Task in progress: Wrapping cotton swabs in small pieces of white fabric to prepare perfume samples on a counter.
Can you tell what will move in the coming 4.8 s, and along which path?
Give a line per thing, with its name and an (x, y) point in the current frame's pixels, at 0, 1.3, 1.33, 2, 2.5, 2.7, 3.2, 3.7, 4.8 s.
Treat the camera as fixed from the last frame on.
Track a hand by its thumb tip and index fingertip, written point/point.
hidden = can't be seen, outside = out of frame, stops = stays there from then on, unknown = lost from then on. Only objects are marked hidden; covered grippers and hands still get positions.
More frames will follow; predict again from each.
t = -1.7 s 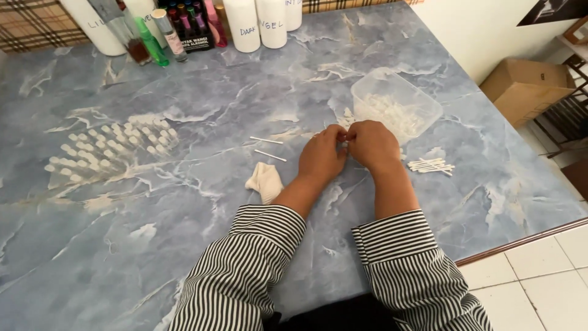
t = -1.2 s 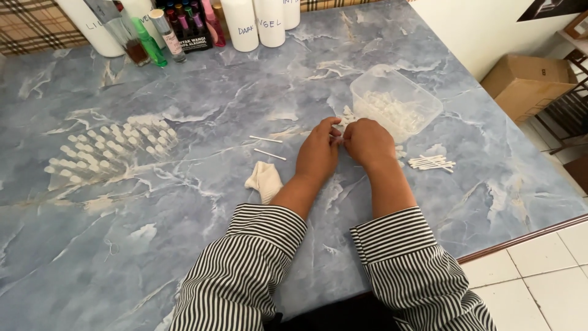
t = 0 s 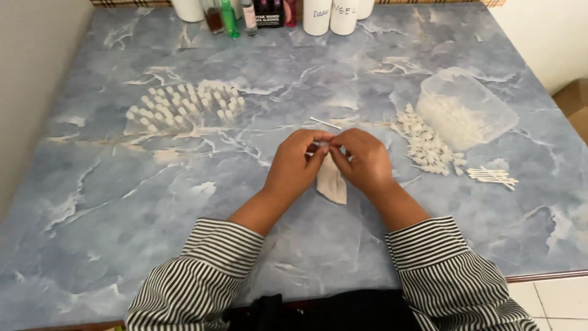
small white cloth: (332, 181) (324, 172) (324, 172) (324, 173) (326, 175) (326, 177) (325, 181) (325, 181) (325, 173)
small clear vial with white cap: (324, 144) (298, 157) (298, 157) (298, 156) (299, 157) (299, 155) (310, 159) (307, 154) (311, 124)
left hand: (327, 147)/(330, 136) (303, 160)/(303, 147) (303, 159)/(303, 147) (302, 159)/(300, 146) (304, 159)/(303, 151) (301, 156)/(301, 149) (310, 165)/(311, 156) (309, 162)/(309, 149) (313, 131)/(310, 117)
right hand: (331, 144)/(331, 145) (331, 146)/(328, 143) (331, 146)/(328, 143) (326, 155)/(326, 147) (318, 169)/(319, 157) (318, 164)/(317, 150) (314, 155)/(311, 153) (316, 155)/(313, 154) (315, 122)/(314, 121)

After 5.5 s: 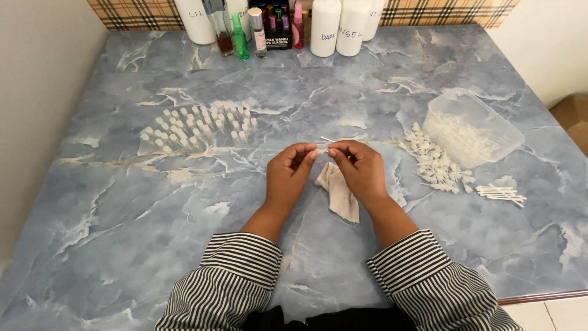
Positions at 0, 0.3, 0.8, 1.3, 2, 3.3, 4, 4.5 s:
small clear vial with white cap: (322, 150) (316, 152) (316, 153) (314, 160) (326, 168) (317, 160) (311, 155) (318, 161)
left hand: (316, 152)/(316, 146) (315, 153)/(312, 144) (318, 157)/(315, 146) (321, 162)/(320, 152) (327, 169)/(326, 159) (321, 165)/(321, 151) (311, 160)/(313, 147) (320, 166)/(321, 153)
right hand: (331, 150)/(329, 148) (326, 158)/(325, 155) (323, 162)/(321, 156) (339, 179)/(339, 173) (331, 169)/(331, 155) (349, 162)/(351, 160) (349, 151)/(345, 150) (339, 159)/(338, 158)

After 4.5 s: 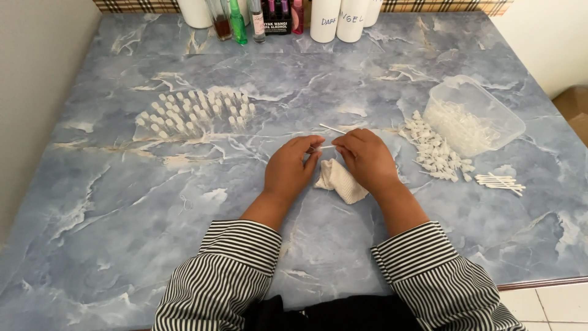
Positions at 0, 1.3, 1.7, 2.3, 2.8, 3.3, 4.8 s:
small white cloth: (341, 182) (340, 180) (350, 158) (343, 168) (342, 165) (342, 165) (326, 184)
white cotton swab: (328, 147) (351, 163) stops
small clear vial with white cap: (317, 148) (314, 146) (335, 157) (331, 155) (331, 151) (329, 144) (322, 142)
left hand: (319, 153)/(321, 140) (317, 151)/(317, 139) (335, 163)/(336, 145) (333, 160)/(328, 128) (332, 157)/(326, 128) (329, 149)/(330, 140) (325, 148)/(320, 137)
right hand: (339, 146)/(337, 145) (333, 183)/(344, 166) (350, 146)/(347, 142) (335, 157)/(333, 149) (335, 152)/(336, 146) (335, 151)/(337, 139) (322, 156)/(323, 132)

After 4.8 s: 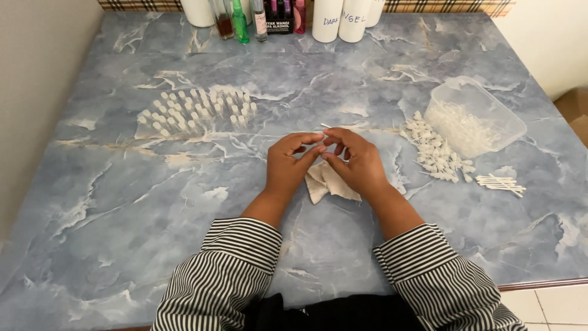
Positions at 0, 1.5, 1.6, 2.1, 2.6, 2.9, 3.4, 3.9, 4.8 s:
small clear vial with white cap: (323, 142) (321, 140) (321, 139) (315, 134) (241, 127) (202, 124) (205, 126) (208, 133) (207, 132)
left hand: (327, 148)/(321, 137) (319, 147)/(321, 136) (319, 147)/(320, 137) (317, 141)/(314, 129) (240, 130)/(234, 117) (208, 132)/(199, 122) (205, 135)/(198, 121) (208, 137)/(202, 126) (204, 139)/(202, 122)
right hand: (323, 155)/(325, 132) (326, 140)/(323, 138) (326, 142)/(323, 141) (318, 145)/(317, 124) (244, 133)/(236, 117) (219, 141)/(209, 124) (211, 135)/(211, 124) (217, 142)/(215, 126) (220, 150)/(211, 126)

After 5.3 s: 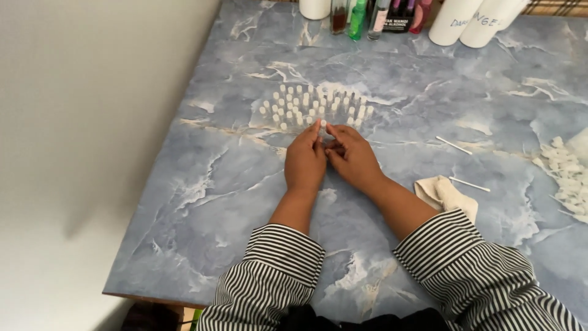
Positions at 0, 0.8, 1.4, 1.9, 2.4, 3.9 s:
left hand: (319, 139)/(318, 120) (319, 141)/(319, 123) (316, 145)/(319, 127) (316, 146)/(317, 128) (316, 145)/(317, 128) (443, 166)/(436, 146)
right hand: (329, 152)/(327, 125) (329, 151)/(326, 123) (327, 151)/(325, 122) (325, 152)/(323, 122) (326, 152)/(323, 124) (473, 186)/(466, 178)

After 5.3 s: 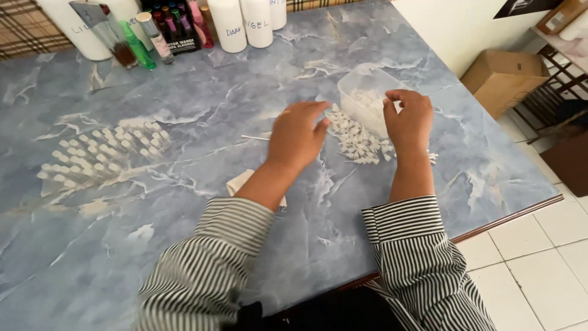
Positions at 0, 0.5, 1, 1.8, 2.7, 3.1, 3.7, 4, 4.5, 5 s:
small clear uncapped vial: hidden hidden hidden (379, 102) (294, 130) (239, 165) (246, 164) stops
left hand: (330, 122)/(327, 105) (356, 97)/(366, 96) (362, 106)/(365, 106) (375, 101)/(384, 97) (299, 136)/(291, 120) (250, 167)/(238, 151) (256, 172)/(247, 157) (256, 172)/(248, 157) (249, 171)/(243, 157) (243, 169)/(235, 156)
right hand: (389, 103)/(388, 97) (376, 108)/(375, 101) (377, 109)/(368, 110) (380, 109)/(382, 105) (303, 137)/(299, 134) (253, 163)/(247, 159) (259, 165)/(252, 156) stops

